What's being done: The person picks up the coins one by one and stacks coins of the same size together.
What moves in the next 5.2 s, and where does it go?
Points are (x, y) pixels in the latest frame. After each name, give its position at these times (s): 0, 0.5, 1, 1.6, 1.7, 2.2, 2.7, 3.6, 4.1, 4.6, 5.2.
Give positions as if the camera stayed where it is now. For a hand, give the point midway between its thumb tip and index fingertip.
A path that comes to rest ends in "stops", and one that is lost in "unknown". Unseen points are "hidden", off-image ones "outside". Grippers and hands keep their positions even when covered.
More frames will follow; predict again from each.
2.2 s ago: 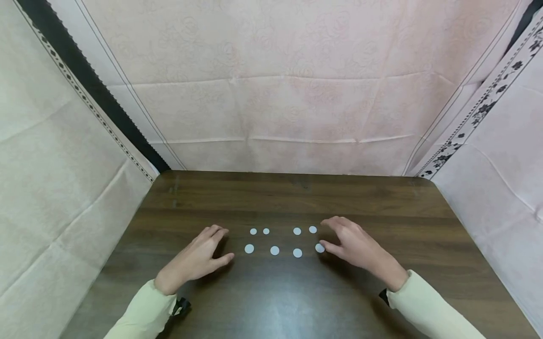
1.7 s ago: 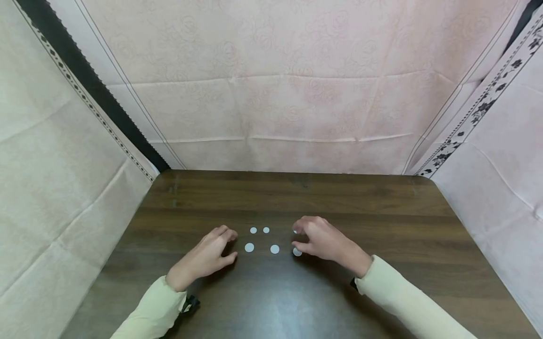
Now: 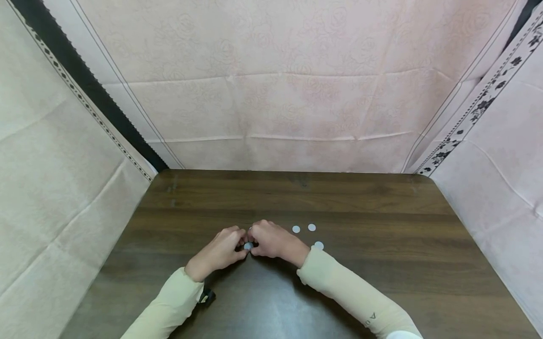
large silver coin: (249, 247) (248, 247) (249, 253) (251, 262) stops
left hand: (244, 249) (243, 250) (245, 255) (247, 264) stops
right hand: (251, 250) (250, 251) (252, 256) (256, 266) (257, 266) (258, 266) (269, 252) stops

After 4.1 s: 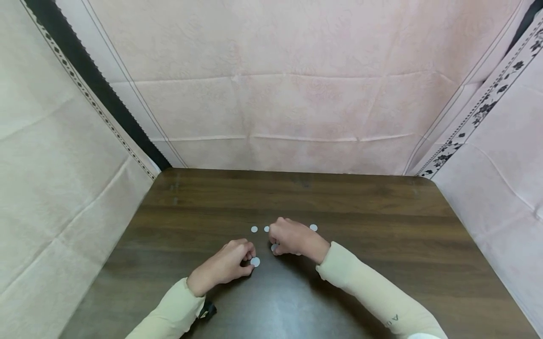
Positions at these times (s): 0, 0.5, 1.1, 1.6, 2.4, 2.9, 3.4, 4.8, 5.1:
large silver coin: (275, 249) (274, 250) (276, 248) (275, 247) (265, 252) (261, 257) (258, 259) (255, 262) (255, 262)
right hand: (277, 249) (275, 253) (275, 251) (274, 249) (265, 254) (261, 259) (259, 262) stops

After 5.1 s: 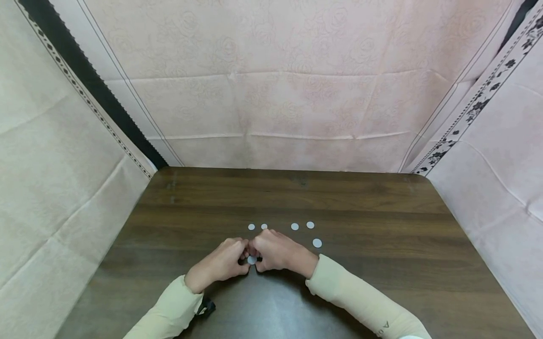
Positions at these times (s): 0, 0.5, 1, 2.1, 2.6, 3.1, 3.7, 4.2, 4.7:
right hand: (256, 262) (256, 262) (258, 261) (292, 245) (300, 244) (295, 247) (298, 245) (297, 248) (291, 250)

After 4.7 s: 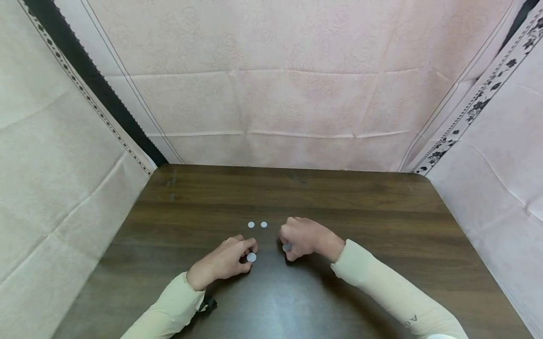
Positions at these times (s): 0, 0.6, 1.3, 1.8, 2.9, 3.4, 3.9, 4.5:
large silver coin: (287, 248) (278, 253) (273, 256) stops
left hand: (250, 260) (250, 259) (251, 258) (250, 258) (264, 257) stops
right hand: (291, 248) (282, 253) (276, 257) (276, 258) (271, 258) (273, 257) (286, 245) (313, 238)

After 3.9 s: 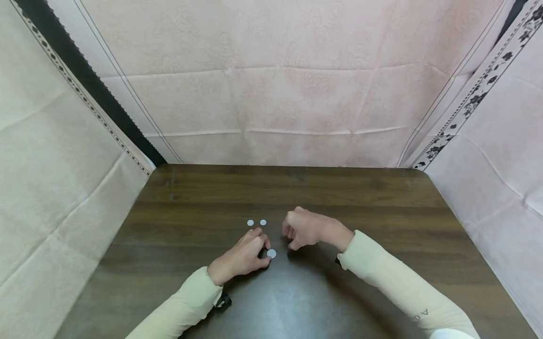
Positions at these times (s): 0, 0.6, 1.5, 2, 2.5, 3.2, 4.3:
large silver coin: hidden hidden (315, 239) (314, 238) (311, 239) (301, 242) (282, 249)
right hand: (285, 242) (312, 235) (317, 237) (318, 238) (315, 239) (302, 244) (282, 251)

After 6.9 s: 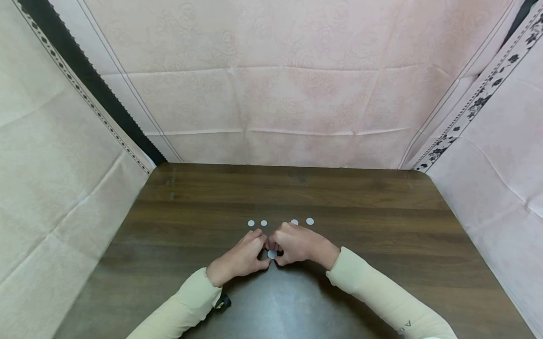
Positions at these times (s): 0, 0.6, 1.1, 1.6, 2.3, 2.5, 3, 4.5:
right hand: (273, 257) (274, 256) (276, 252) (292, 234) (294, 225) (296, 225) (295, 226) (297, 232)

